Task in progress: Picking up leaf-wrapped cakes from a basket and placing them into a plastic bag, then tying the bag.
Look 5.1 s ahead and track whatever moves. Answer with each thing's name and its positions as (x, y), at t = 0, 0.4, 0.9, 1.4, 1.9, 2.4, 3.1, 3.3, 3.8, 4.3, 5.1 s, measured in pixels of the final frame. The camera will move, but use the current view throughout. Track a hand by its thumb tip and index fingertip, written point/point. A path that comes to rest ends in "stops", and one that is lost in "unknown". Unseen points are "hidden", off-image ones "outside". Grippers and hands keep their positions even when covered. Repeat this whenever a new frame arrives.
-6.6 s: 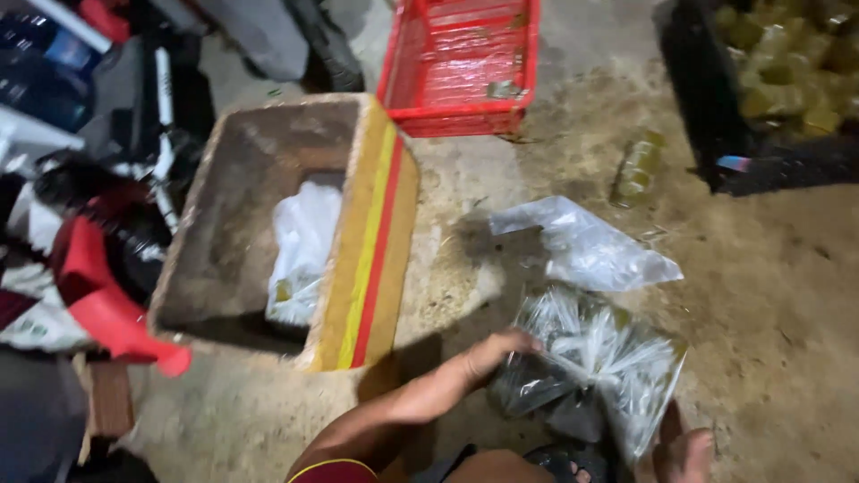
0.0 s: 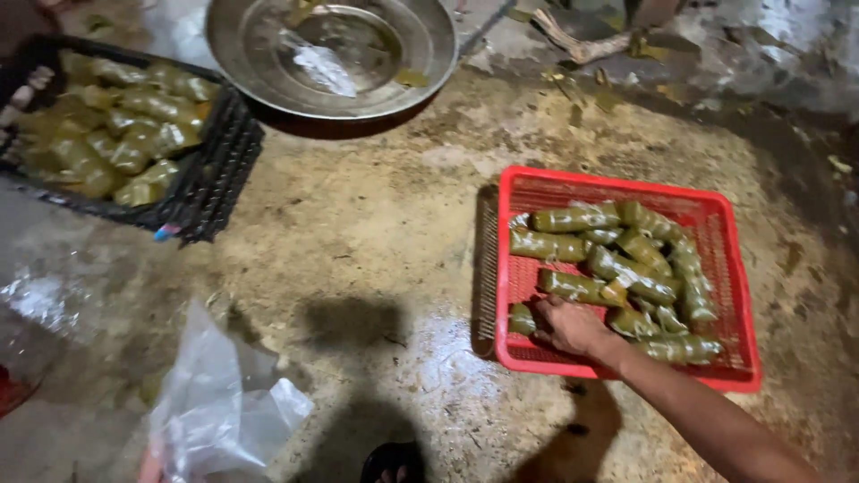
crumpled clear plastic bag: (217, 400) (262, 373) (439, 396) (427, 400) (343, 200) (315, 87) stops
leaf-wrapped cake: (544, 322) (539, 321) (554, 339) stops
left hand: outside/(203, 444) (224, 437)/(220, 425) (408, 431)/(398, 420) (398, 428)/(406, 390) (334, 201)/(319, 168) (340, 248)/(333, 213) (337, 272)/(334, 257) (336, 271)/(331, 263) (333, 274)/(332, 258) (337, 269)/(332, 251) (328, 267)/(321, 248)
right hand: (538, 338)/(542, 311) (530, 324)/(539, 305) (451, 434)/(432, 405) (455, 422)/(444, 398) (495, 359)/(487, 335) (486, 365)/(488, 332) (482, 379)/(485, 329) stops

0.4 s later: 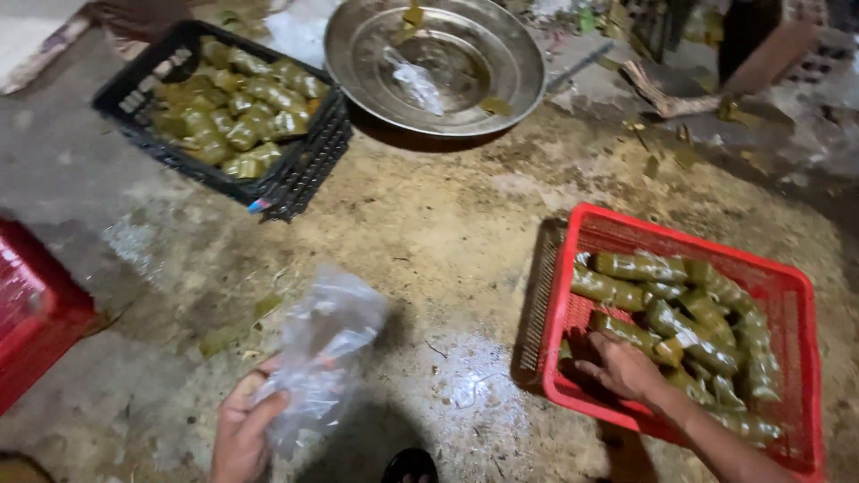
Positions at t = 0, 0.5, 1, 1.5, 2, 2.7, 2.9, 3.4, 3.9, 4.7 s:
crumpled clear plastic bag: (322, 352) (483, 413) (469, 415) (422, 207) (421, 102) stops
leaf-wrapped cake: (593, 362) (609, 383) stops
left hand: (284, 402)/(283, 390) (457, 437)/(447, 424) (444, 433)/(457, 398) (421, 206)/(412, 175) (415, 250)/(413, 218) (405, 273)/(404, 258) (404, 272)/(400, 264) (402, 274)/(402, 259) (406, 270)/(403, 253) (398, 267)/(394, 248)
right hand: (582, 364)/(593, 347) (494, 452)/(479, 419) (497, 442)/(487, 416) (546, 390)/(540, 364) (532, 394)/(540, 361) (526, 407)/(536, 358) stops

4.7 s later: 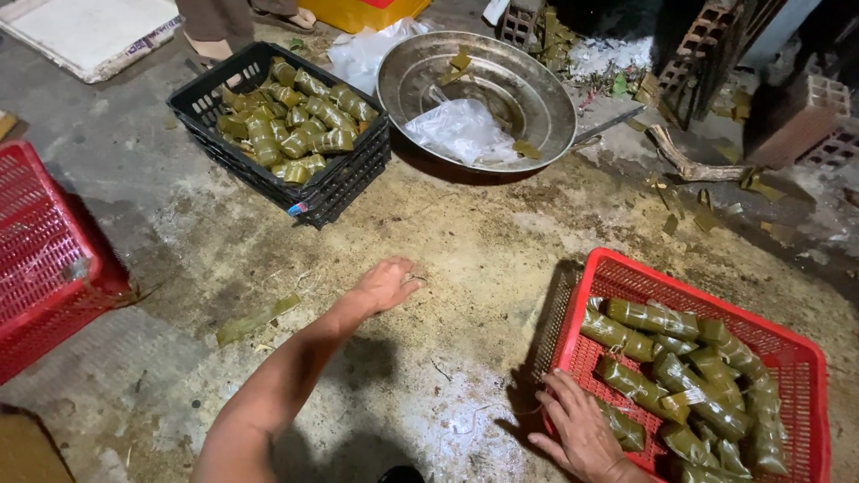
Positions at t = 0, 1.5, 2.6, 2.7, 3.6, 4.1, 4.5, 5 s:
clear plastic bag with handles: hidden hidden hidden hidden (530, 359) (525, 362) (492, 362) (472, 369)
folded clear plastic bag: hidden hidden hidden hidden (453, 335) (384, 279) (408, 306) (437, 337)
left hand: (418, 283)/(415, 265) (321, 186)/(304, 165) unknown
right hand: (529, 436)/(541, 393) (531, 443)/(541, 400) (523, 438)/(532, 393) (522, 440)/(533, 392) (568, 368)/(559, 331) (561, 394)/(544, 359) (552, 377)/(571, 351) (530, 386)/(536, 391)

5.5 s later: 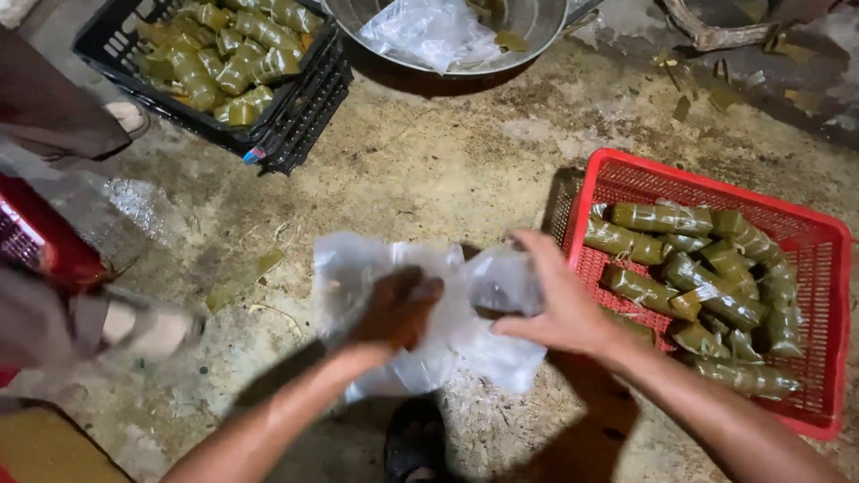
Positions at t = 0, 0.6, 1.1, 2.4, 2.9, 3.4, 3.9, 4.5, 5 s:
clear plastic bag with handles: (470, 315) (466, 328) (508, 291) (416, 350) (440, 381) (416, 391) (447, 394) (472, 368) (452, 384)
leaf-wrapped cake: (624, 326) (624, 326) (624, 326) (624, 326) (599, 330) (609, 324) (530, 432) (457, 369) (482, 366)
left hand: (434, 282)/(427, 304) (412, 312)/(405, 269) (402, 346)/(417, 327) (353, 295)/(347, 284) (361, 350)/(353, 260) (311, 437)/(301, 398) (403, 329)/(419, 326) (401, 365)/(419, 378) outside
right hand: (493, 326)/(512, 231) (529, 268)/(513, 253) (628, 229)/(616, 215) (508, 392)/(487, 392) (598, 347)/(606, 324) (599, 339)/(617, 326) (533, 424)/(505, 380) (441, 382)/(468, 348) (466, 330)/(470, 328)

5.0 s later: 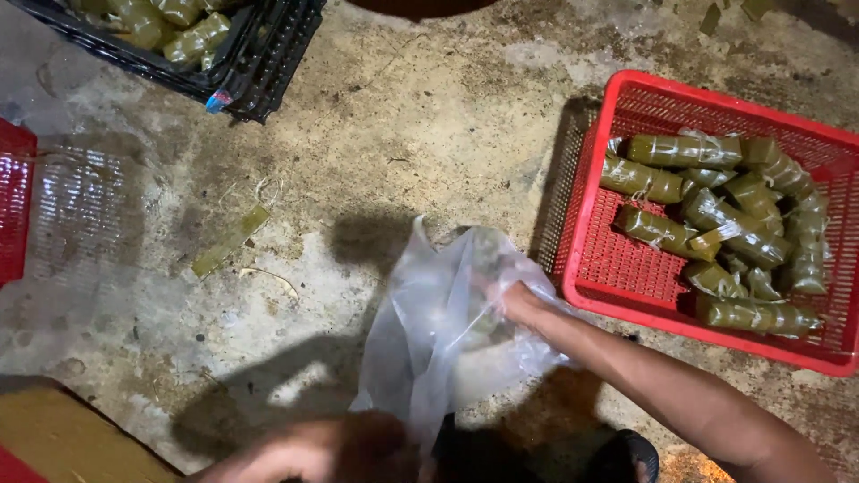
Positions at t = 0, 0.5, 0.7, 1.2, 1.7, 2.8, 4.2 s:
clear plastic bag with handles: (456, 329) (449, 327) (444, 318) (476, 315) (471, 313) (472, 299) (463, 308)
leaf-wrapped cake: (486, 311) (459, 307) (461, 288) stops
leaf-wrapped cake: (664, 232) (664, 232) (664, 232) (653, 224) (649, 252) (481, 302) (481, 302)
left hand: (389, 470)/(405, 440) (380, 360)/(406, 331) (365, 342)/(387, 311) (396, 385)/(417, 339) (421, 369)/(450, 289) (406, 367)/(430, 265) (413, 335)/(431, 257)
right hand: (467, 274)/(472, 270) (476, 313)/(448, 283) (474, 340)/(480, 323) (657, 236)/(656, 206) (646, 236)/(633, 229) (556, 274)/(556, 272) (555, 257)/(562, 195)

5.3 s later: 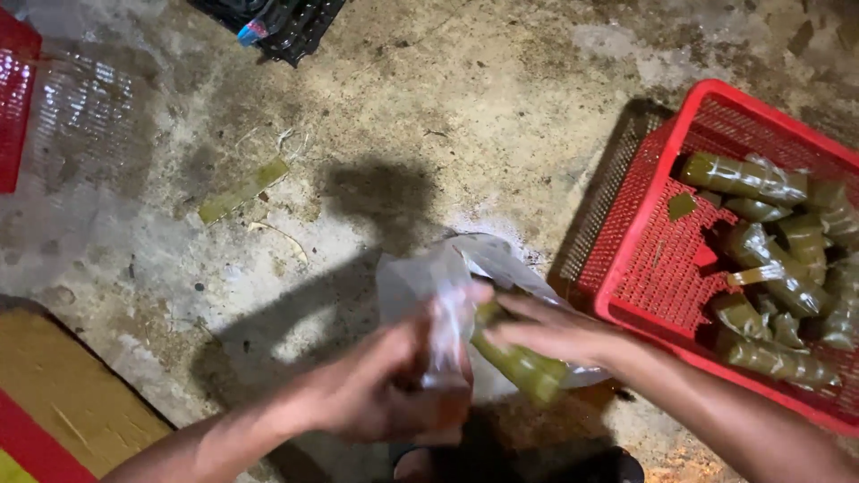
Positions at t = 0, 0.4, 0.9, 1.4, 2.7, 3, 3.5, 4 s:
clear plastic bag with handles: (476, 315) (512, 322) (527, 312) (536, 291) (503, 306) (496, 303) (499, 299) (457, 299)
leaf-wrapped cake: (517, 352) (475, 320) (488, 314) stops
leaf-wrapped cake: (742, 178) (742, 178) (743, 170) (726, 188) (449, 310) stops
leaf-wrapped cake: (778, 361) (778, 361) (778, 361) (778, 361) hidden (819, 366) (829, 372) (595, 364)
left hand: (456, 402)/(479, 304) (450, 411)/(476, 322) (444, 371)/(481, 264) (463, 345)/(493, 238) (423, 345)/(465, 288) (413, 349)/(447, 292) (418, 338)/(461, 285) (436, 331)/(444, 269)
right hand: (491, 340)/(494, 295) (473, 362)/(458, 331) (731, 210)/(774, 166) (737, 201)/(738, 163) (627, 278)/(631, 263) (759, 345)/(791, 329) (791, 372)/(784, 338) (610, 366)/(573, 321)

